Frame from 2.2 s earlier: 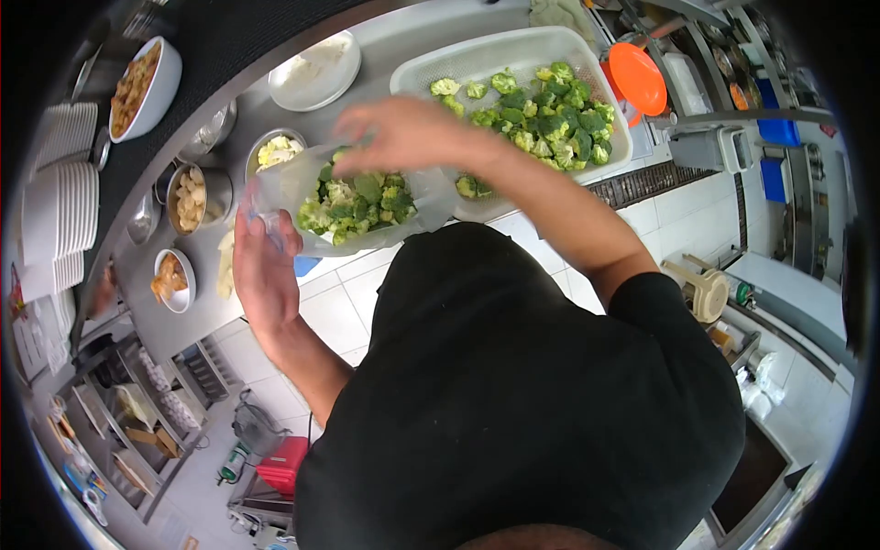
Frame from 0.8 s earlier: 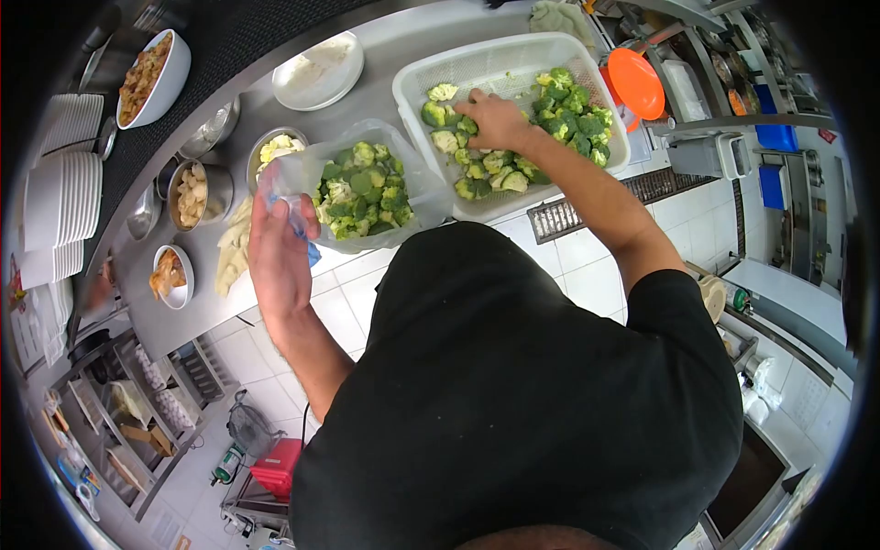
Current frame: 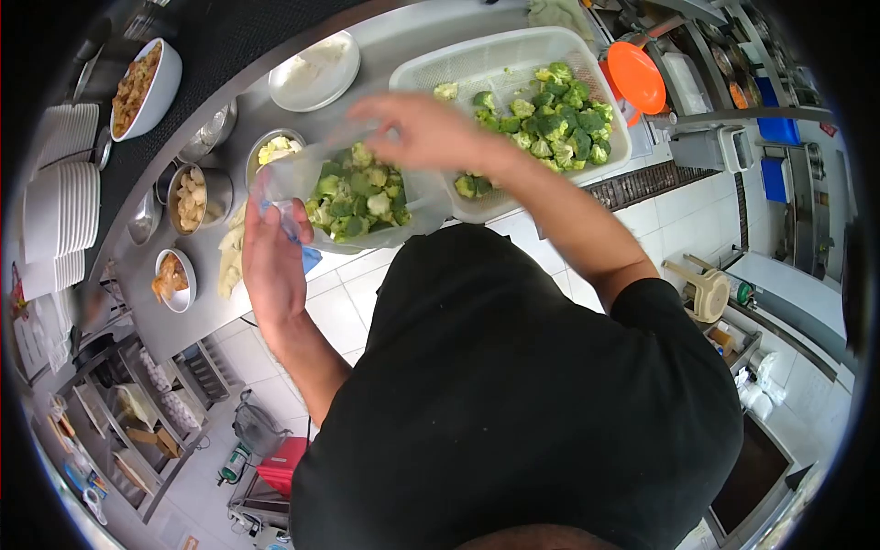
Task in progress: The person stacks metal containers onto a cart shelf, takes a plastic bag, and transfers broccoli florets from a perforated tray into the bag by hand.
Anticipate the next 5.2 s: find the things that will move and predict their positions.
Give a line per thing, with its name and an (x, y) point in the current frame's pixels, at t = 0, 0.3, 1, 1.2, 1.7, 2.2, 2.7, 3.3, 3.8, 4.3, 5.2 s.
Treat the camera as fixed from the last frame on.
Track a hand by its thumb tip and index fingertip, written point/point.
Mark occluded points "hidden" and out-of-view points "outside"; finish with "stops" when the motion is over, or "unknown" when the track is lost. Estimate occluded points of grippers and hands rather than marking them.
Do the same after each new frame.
handful of broccoli florets: hidden (485, 113) (454, 157) (453, 156) (445, 152) (450, 136) (442, 141) (366, 148) hidden hidden hidden
handful of broccoli florets: (445, 92) (445, 92) (445, 92) (445, 92) (445, 92) (445, 92) (445, 92) (445, 92) (427, 106) (455, 101) hidden
left hand: (272, 211)/(276, 172) (267, 219)/(272, 180) (272, 214)/(277, 174) (273, 211)/(279, 171) (282, 203)/(287, 165) (277, 217)/(282, 175) (274, 215)/(281, 175) (271, 214)/(279, 174) (256, 235)/(263, 194) (259, 234)/(268, 191) (260, 215)/(266, 177)
right hand: (379, 145)/(367, 115) (479, 133)/(480, 89) (461, 180)/(448, 132) (461, 177)/(447, 136) (460, 175)/(431, 128) (466, 148)/(452, 114) (451, 162)/(437, 128) (376, 177)/(354, 132) (430, 112)/(414, 92) (456, 119)/(448, 86) (548, 131)/(585, 93)

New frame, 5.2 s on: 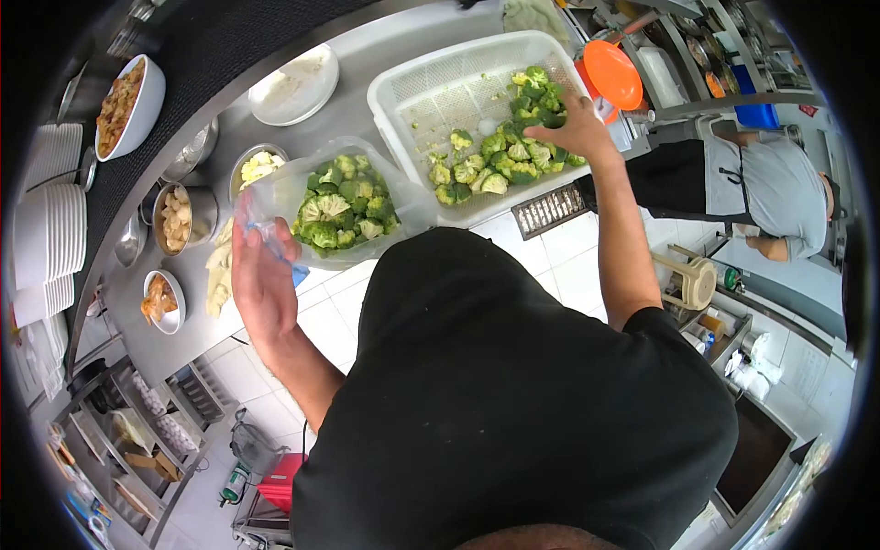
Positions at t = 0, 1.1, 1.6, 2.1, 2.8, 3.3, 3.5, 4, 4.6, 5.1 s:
clear plastic bag: (338, 202) (347, 202) (340, 207) (336, 219) (338, 204) (338, 206) (339, 205) (339, 203) (332, 210) (316, 227)
handful of broccoli florets: (547, 113) (520, 118) (531, 89) (337, 189) hidden hidden hidden hidden hidden hidden
handful of broccoli florets: hidden hidden hidden (531, 79) (523, 73) (500, 86) (486, 94) (462, 104) (450, 100) (312, 183)
left hand: (249, 231)/(252, 193) (269, 210)/(272, 172) (257, 228)/(262, 189) (264, 223)/(270, 185) (258, 219)/(269, 182) (261, 226)/(267, 186) (260, 227)/(268, 187) (259, 225)/(268, 185) (256, 230)/(264, 191) (235, 255)/(237, 213)
right hand: (528, 133)/(563, 93) (516, 140)/(513, 90) (516, 103)/(524, 74) (346, 224)/(315, 167) (501, 92)/(521, 52) (486, 107)/(505, 68) (478, 115)/(486, 74) (456, 124)/(460, 84) (442, 67)/(428, 76) (317, 198)/(328, 162)

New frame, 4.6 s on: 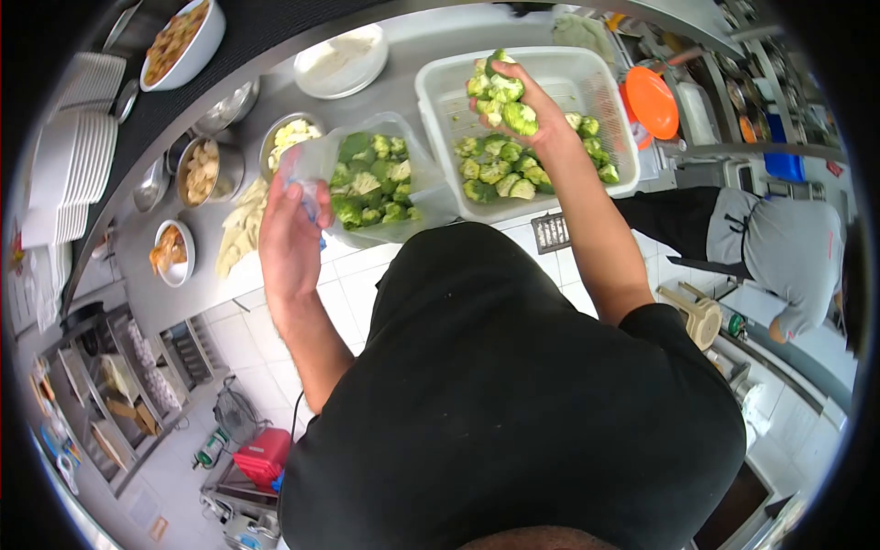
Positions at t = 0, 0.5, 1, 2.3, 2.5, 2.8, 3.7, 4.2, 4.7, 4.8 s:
clear plastic bag: (369, 180) (350, 194) (366, 180) (370, 174) (372, 173) (370, 175) (361, 184) (359, 204) (353, 183) (356, 182)
handful of broccoli florets: (500, 96) (353, 152) hidden hidden hidden hidden hidden hidden hidden hidden
handful of broccoli florets: hidden (561, 130) (561, 130) (545, 121) (536, 116) (539, 121) (419, 117) (328, 182) hidden hidden
left hand: (291, 185)/(303, 151) (264, 206)/(272, 167) (264, 215)/(272, 166) (271, 201)/(279, 157) (274, 197)/(283, 153) (270, 204)/(276, 161) (274, 205)/(279, 158) (272, 213)/(273, 164) stops
right hand: (494, 66)/(478, 73) (351, 170)/(367, 139) (526, 75)/(538, 66) (538, 142)/(555, 105) (529, 140)/(541, 101) (533, 139)/(543, 103) (408, 117)/(401, 85) (333, 209)/(344, 165) (435, 102)/(453, 65) (488, 80)/(508, 61)

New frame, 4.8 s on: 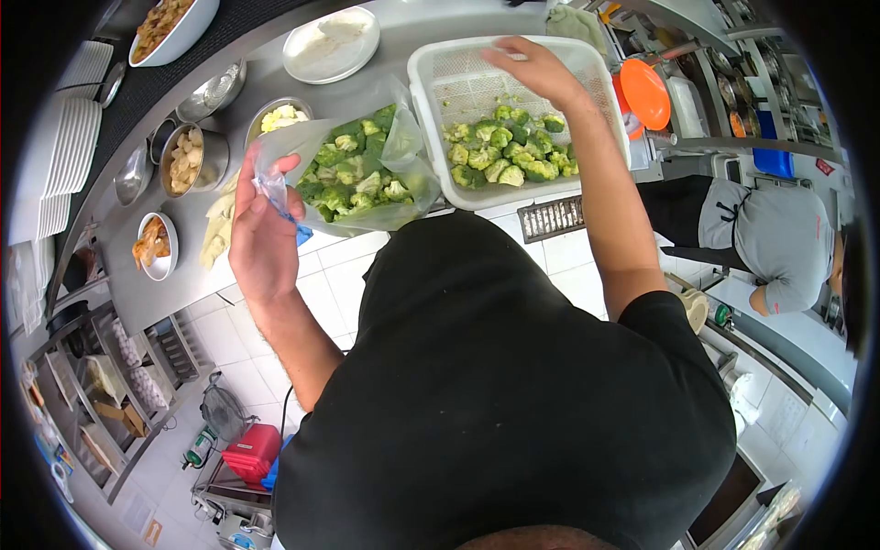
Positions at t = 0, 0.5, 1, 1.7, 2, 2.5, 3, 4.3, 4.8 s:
clear plastic bag: (349, 162) (361, 155) (363, 152) (354, 157) (363, 174) (353, 161) stops
handful of broccoli florets: (498, 124) (482, 123) (466, 121) (503, 74) (362, 116) hidden hidden hidden hidden
handful of broccoli florets: hidden hidden hidden hidden hidden hidden (501, 156) (493, 156) (527, 126)
left hand: (257, 199)/(263, 146) (273, 178)/(277, 129) (275, 172)/(282, 125) (268, 186)/(271, 135) (272, 179)/(275, 130) (256, 192)/(260, 140) (266, 177)/(275, 126) (265, 181)/(271, 131) (264, 183)/(268, 132)
right hand: (484, 64)/(504, 47) (466, 145)/(490, 102) (456, 140)/(460, 104) (481, 74)/(495, 52) (352, 145)/(354, 97) (413, 101)/(414, 81) (499, 186)/(505, 128) (504, 179)/(496, 135) (517, 129)/(520, 113)

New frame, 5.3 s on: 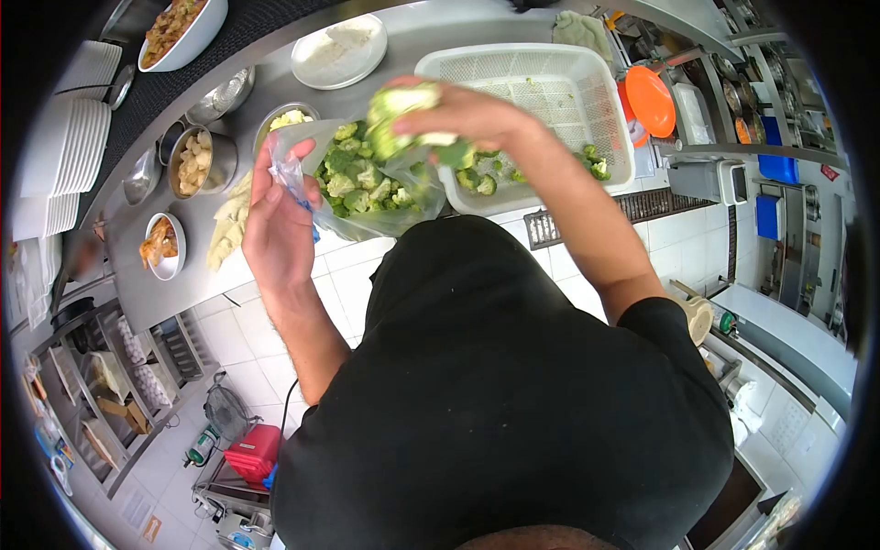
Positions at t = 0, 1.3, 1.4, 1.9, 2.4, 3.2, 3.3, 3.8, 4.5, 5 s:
clear plastic bag: (363, 176) (372, 168) (378, 165) (386, 164) (383, 166) (378, 168) (378, 164) (389, 160) stops
handful of broccoli florets: (476, 180) (476, 180) (476, 180) (485, 177) (523, 108) hidden hidden hidden hidden hidden
handful of broccoli florets: hidden (589, 166) (589, 166) (589, 166) (589, 166) (589, 166) (589, 166) (579, 162) (578, 146) (495, 106)
left hand: (271, 189)/(282, 138) (236, 207)/(254, 147) (238, 202)/(256, 145) (238, 196)/(258, 142) (243, 204)/(264, 146) (238, 222)/(264, 157) (238, 217)/(265, 154) (253, 189)/(280, 132) (249, 198)/(274, 140) (259, 190)/(281, 135)
right hand: (395, 131)/(383, 102) (480, 85)/(483, 65) (478, 131)/(476, 97) (471, 189)/(470, 158) (500, 132)/(503, 95) (531, 100)/(552, 85) (569, 128)/(595, 114) (553, 188)/(576, 142) (571, 164)/(572, 133) (459, 145)/(439, 103)

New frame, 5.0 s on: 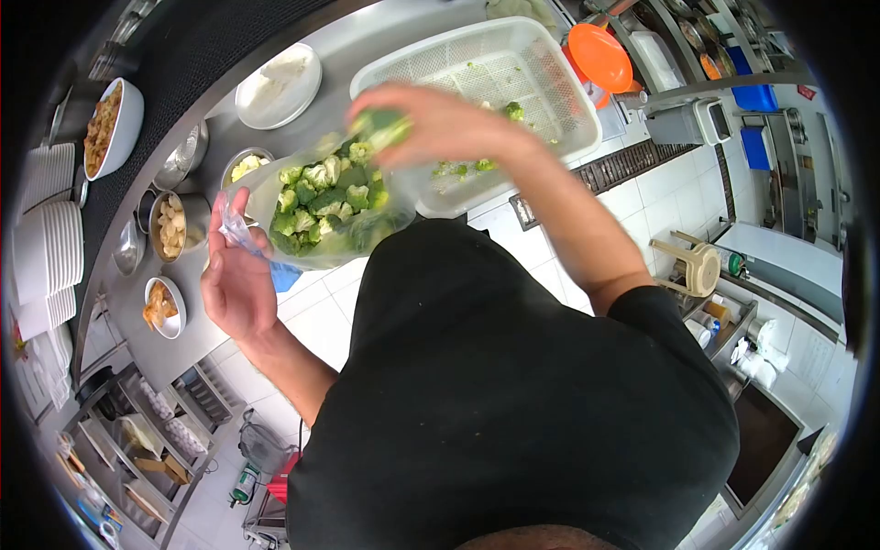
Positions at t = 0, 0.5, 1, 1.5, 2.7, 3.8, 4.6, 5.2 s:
clear plastic bag: (325, 198) (323, 203) (328, 196) (328, 193) (315, 209) (275, 337) (538, 383) (496, 351)
handful of broccoli florets: hidden (500, 124) (490, 133) (485, 139) hidden hidden hidden hidden
left hand: (213, 260)/(225, 198) (209, 269)/(216, 210) (214, 247)/(226, 191) (213, 244)/(224, 193) (207, 258)/(219, 212) (196, 382)/(199, 364) (499, 395)/(506, 357) (478, 358)/(482, 364)
right hand: (387, 164)/(358, 127) (356, 116)/(361, 102) (484, 165)/(483, 113) (487, 160)/(477, 115) (398, 138)/(404, 105) (377, 395)/(387, 396) (498, 388)/(499, 382) (522, 339)/(519, 333)

